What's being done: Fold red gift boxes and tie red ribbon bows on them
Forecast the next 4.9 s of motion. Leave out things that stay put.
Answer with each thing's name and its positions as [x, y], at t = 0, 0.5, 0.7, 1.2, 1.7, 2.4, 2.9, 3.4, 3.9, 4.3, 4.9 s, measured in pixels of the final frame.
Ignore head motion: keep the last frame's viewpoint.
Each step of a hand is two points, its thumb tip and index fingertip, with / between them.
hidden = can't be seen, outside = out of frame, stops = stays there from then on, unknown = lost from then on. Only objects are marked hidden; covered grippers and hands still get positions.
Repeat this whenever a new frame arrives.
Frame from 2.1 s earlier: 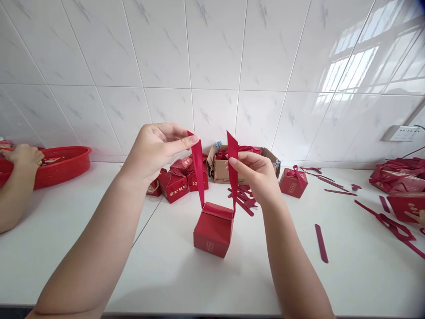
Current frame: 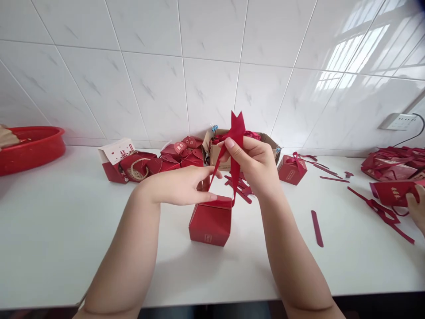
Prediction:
red gift box with gold lettering: [211, 222] [209, 222] [211, 222] [206, 224] stops
red satin ribbon: [235, 146] [229, 153] [234, 152] [231, 142] [221, 140] [225, 150] [227, 161] [227, 172] [218, 166] [216, 167] [213, 161]
right hand: [226, 139]/[222, 157] [225, 140]/[221, 151] [232, 137]/[225, 148] [226, 137]/[219, 153] [211, 154]/[212, 152] [223, 137]/[213, 164] [229, 134]/[212, 152] [222, 143]/[220, 166] [218, 154]/[212, 168] [225, 151]/[214, 172] [230, 155]/[230, 180]

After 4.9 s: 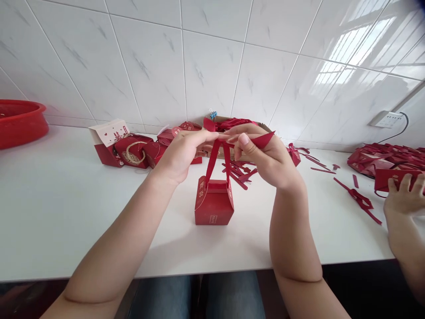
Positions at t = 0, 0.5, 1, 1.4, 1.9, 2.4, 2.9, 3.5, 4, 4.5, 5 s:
red satin ribbon: [222, 144] [217, 181] [217, 189] [217, 192] [216, 194] [216, 190] [216, 187] [218, 188] stops
left hand: [220, 132]/[228, 143] [180, 164]/[181, 168] [179, 180]/[183, 181] [177, 186]/[183, 185] [178, 184]/[167, 196] [211, 190]/[211, 178] [212, 189]/[206, 176] [204, 181]/[194, 194] [203, 189]/[194, 199] [202, 189]/[190, 199] [197, 185]/[192, 188]
right hand: [242, 136]/[237, 162] [264, 176]/[267, 197] [274, 195]/[278, 214] [280, 198]/[284, 217] [291, 184]/[297, 175] [220, 207]/[218, 175] [217, 201]/[218, 184] [233, 189]/[239, 200] [235, 189]/[241, 199] [235, 191]/[240, 198] [241, 185]/[243, 193]

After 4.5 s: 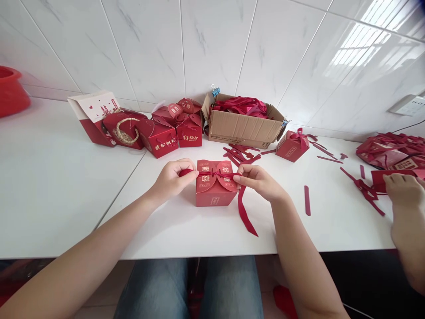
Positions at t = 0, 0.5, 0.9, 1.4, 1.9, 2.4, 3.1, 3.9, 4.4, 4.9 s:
red satin ribbon: [216, 175] [217, 174] [216, 171] [230, 156] [231, 160] [227, 167] [223, 163] [218, 161] stops
left hand: [199, 172]/[185, 182] [193, 167]/[188, 170] [183, 158]/[187, 155] [231, 151]/[232, 151] [222, 161]/[225, 150] [222, 150]/[228, 158] [220, 152]/[221, 151] [207, 158]/[214, 162] [229, 143]/[242, 134] [222, 163]/[217, 160]
right hand: [236, 175]/[241, 184] [243, 169]/[244, 178] [258, 169]/[252, 169] [238, 158]/[229, 150] [238, 162]/[230, 148] [226, 170]/[219, 167] [223, 168]/[223, 168] [223, 167]/[220, 168] [220, 164]/[218, 176] [219, 164]/[217, 178]

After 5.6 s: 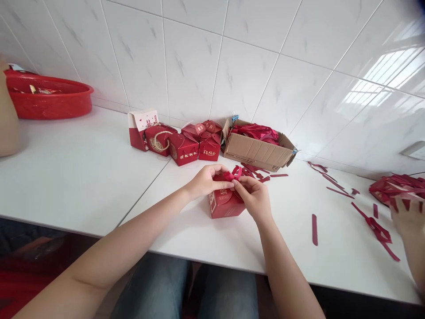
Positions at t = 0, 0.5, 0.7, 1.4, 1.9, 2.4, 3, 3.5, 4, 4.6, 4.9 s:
red satin ribbon: [232, 175] [232, 176] [230, 177] [229, 178] [232, 178] [234, 177] [227, 183] [228, 185] [231, 187] [228, 188] [227, 188]
left hand: [236, 186]/[232, 178] [236, 184]/[229, 182] [235, 182]/[229, 182] [232, 180]/[230, 179] [233, 179]/[230, 180] [234, 184]/[230, 183] [227, 177]/[227, 178] [228, 179]/[226, 180] [229, 181]/[228, 182] [226, 178]/[228, 177] [226, 177]/[229, 178]
right hand: [233, 181]/[234, 183] [234, 181]/[238, 179] [234, 181]/[235, 180] [231, 184]/[231, 181] [233, 182]/[231, 186] [234, 179]/[230, 181] [232, 182]/[226, 181] [241, 185]/[241, 172] [238, 186]/[233, 175] [245, 185]/[230, 183] [244, 185]/[235, 176]

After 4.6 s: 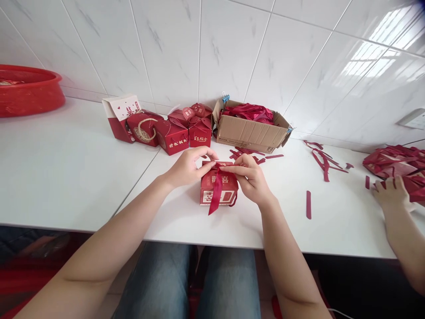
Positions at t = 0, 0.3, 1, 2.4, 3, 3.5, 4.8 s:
left hand: [216, 163]/[218, 162] [215, 162]/[220, 163] [214, 162]/[212, 165] [216, 168]/[218, 167] [217, 166]/[217, 164] [211, 164]/[218, 164] [212, 171]/[215, 170]
right hand: [236, 169]/[220, 168] [235, 169]/[225, 160] [237, 171]/[219, 167] [230, 167]/[221, 165] [231, 170]/[226, 168] [234, 166]/[226, 163] [231, 172]/[236, 180]

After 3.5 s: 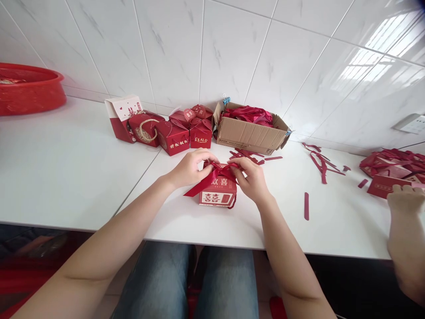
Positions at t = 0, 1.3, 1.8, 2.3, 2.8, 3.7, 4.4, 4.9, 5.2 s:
left hand: [212, 165]/[219, 165] [212, 172]/[216, 171] [215, 163]/[215, 166] [211, 162]/[219, 159] [211, 162]/[217, 162] [215, 162]/[211, 168] stops
right hand: [234, 167]/[227, 165] [231, 173]/[236, 180] [227, 176]/[237, 176] [225, 172]/[229, 168] [223, 171]/[228, 168] [225, 175]/[237, 183] [227, 178]/[241, 187] stops

